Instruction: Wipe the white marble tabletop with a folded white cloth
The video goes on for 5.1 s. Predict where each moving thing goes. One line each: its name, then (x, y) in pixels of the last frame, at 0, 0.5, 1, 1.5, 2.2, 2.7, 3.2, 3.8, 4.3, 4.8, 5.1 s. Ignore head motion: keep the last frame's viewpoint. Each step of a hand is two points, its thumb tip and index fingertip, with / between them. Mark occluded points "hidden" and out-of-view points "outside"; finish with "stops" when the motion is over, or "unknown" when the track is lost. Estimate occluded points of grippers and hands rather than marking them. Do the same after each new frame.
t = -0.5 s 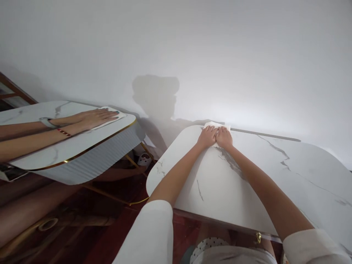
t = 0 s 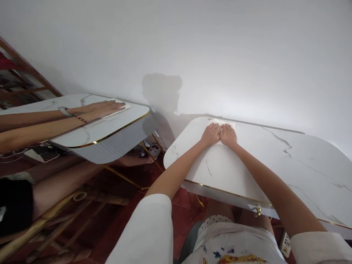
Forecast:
folded white cloth: (221, 130) (216, 143) (213, 158) (227, 151) (223, 129) (220, 121) (223, 120) (230, 123) (230, 132) (222, 143) (217, 153)
left hand: (220, 131)/(222, 128) (214, 144)/(218, 138) (211, 159)/(214, 150) (227, 152)/(229, 145) (222, 131)/(225, 126) (220, 124)/(222, 120) (223, 122)/(225, 118) (230, 125)/(231, 121) (228, 133)/(231, 128) (221, 146)/(226, 140) (216, 156)/(221, 147)
right hand: (222, 130)/(222, 125) (217, 143)/(218, 136) (214, 157)/(215, 147) (229, 150)/(229, 142) (225, 128)/(224, 124) (222, 121)/(222, 118) (225, 120)/(223, 119) (232, 123)/(231, 120) (231, 131)/(231, 126) (223, 144)/(223, 137) (219, 154)/(219, 145)

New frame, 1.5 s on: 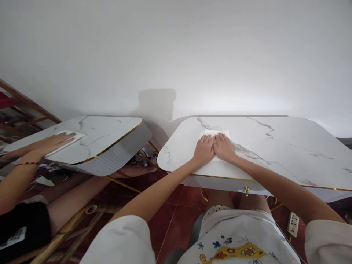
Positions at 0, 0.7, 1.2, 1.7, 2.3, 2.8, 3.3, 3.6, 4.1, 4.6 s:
folded white cloth: (214, 143) (211, 125) (208, 118) (211, 116) (217, 118) (217, 126) (209, 137) (205, 146) (216, 153) (224, 135)
left hand: (214, 144)/(216, 138) (209, 126)/(212, 122) (208, 120)/(210, 117) (211, 118)/(212, 115) (217, 120)/(218, 116) (215, 127)/(218, 122) (208, 140)/(212, 133) (204, 149)/(208, 141) (216, 155)/(217, 146) (224, 136)/(226, 130)
right hand: (216, 142)/(216, 135) (212, 124)/(212, 120) (209, 118)/(209, 115) (212, 116)/(211, 115) (218, 118)/(218, 115) (217, 125)/(217, 121) (210, 138)/(211, 132) (206, 146)/(207, 139) (218, 153)/(216, 144) (226, 134)/(224, 129)

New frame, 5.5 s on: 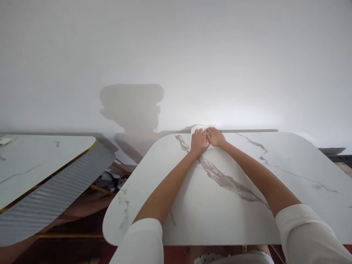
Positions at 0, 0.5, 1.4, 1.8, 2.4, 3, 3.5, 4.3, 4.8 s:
folded white cloth: (205, 133) (212, 134) (208, 154) (198, 176) (201, 197) (212, 160) (209, 141) (216, 133) (221, 138)
left hand: (207, 137)/(207, 131) (213, 137)/(214, 131) (206, 159)/(210, 149) (197, 182)/(202, 169) (203, 205)/(205, 186) (214, 163)/(215, 154) (209, 144)/(210, 137) (219, 135)/(219, 130) (222, 141)/(223, 134)
right hand: (208, 133)/(206, 130) (215, 134)/(213, 130) (210, 155)/(210, 147) (200, 177)/(201, 164) (205, 200)/(204, 181) (215, 159)/(213, 151) (211, 141)/(210, 135) (220, 133)/(217, 129) (224, 138)/(223, 132)

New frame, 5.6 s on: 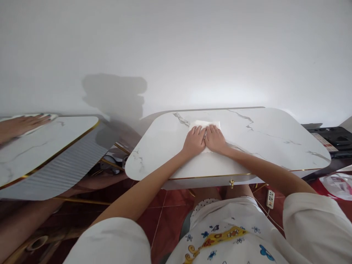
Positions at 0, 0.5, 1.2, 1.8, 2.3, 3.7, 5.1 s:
folded white cloth: (205, 134) (199, 150) (216, 137) (209, 116) (209, 110) (216, 126) (221, 149)
left hand: (204, 137)/(207, 128) (200, 151)/(200, 141) (217, 139)/(218, 131) (211, 118)/(212, 113) (210, 112)/(211, 108) (215, 128)/(217, 122) (223, 152)/(223, 141)
right hand: (206, 134)/(206, 127) (201, 149)/(200, 139) (218, 136)/(217, 129) (212, 116)/(211, 111) (211, 110)/(210, 107) (218, 126)/(217, 120) (224, 150)/(221, 140)

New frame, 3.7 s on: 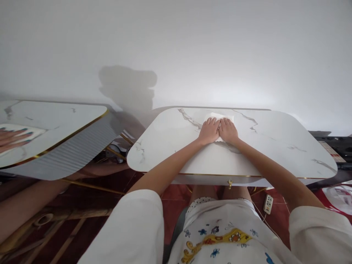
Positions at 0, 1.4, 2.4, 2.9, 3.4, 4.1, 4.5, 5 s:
folded white cloth: (219, 126) (222, 150) (217, 112) (219, 110) (224, 112) (225, 124) (222, 140) (224, 158)
left hand: (218, 128)/(220, 122) (224, 153)/(225, 142) (219, 114)/(220, 109) (222, 111)/(222, 107) (226, 113)/(226, 109) (226, 126)/(228, 121) (221, 144)/(224, 135) (226, 162)/(228, 149)
right hand: (221, 126)/(220, 120) (225, 150)/(223, 140) (220, 112)/(219, 108) (223, 109)/(220, 107) (227, 112)/(225, 108) (228, 124)/(227, 119) (224, 142)/(223, 132) (229, 159)/(226, 146)

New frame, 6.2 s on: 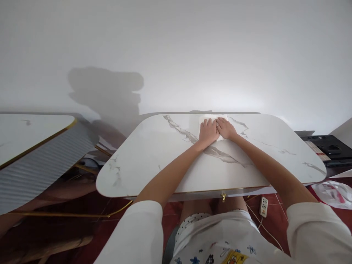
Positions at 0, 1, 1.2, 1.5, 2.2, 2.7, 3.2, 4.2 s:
folded white cloth: (214, 125) (220, 116) (222, 117) (224, 122) (226, 139) (231, 160) (241, 153) (226, 121)
left hand: (216, 127)/(216, 122) (223, 118)/(223, 113) (224, 120)/(224, 115) (226, 124)/(226, 118) (228, 142)/(228, 134) (235, 165)/(234, 152) (244, 158)/(244, 147) (228, 122)/(228, 118)
right hand: (218, 125)/(215, 120) (224, 116)/(221, 113) (225, 118)/(223, 114) (227, 122)/(225, 117) (230, 139)/(228, 131) (236, 161)/(233, 149) (245, 154)/(242, 144) (229, 121)/(227, 116)

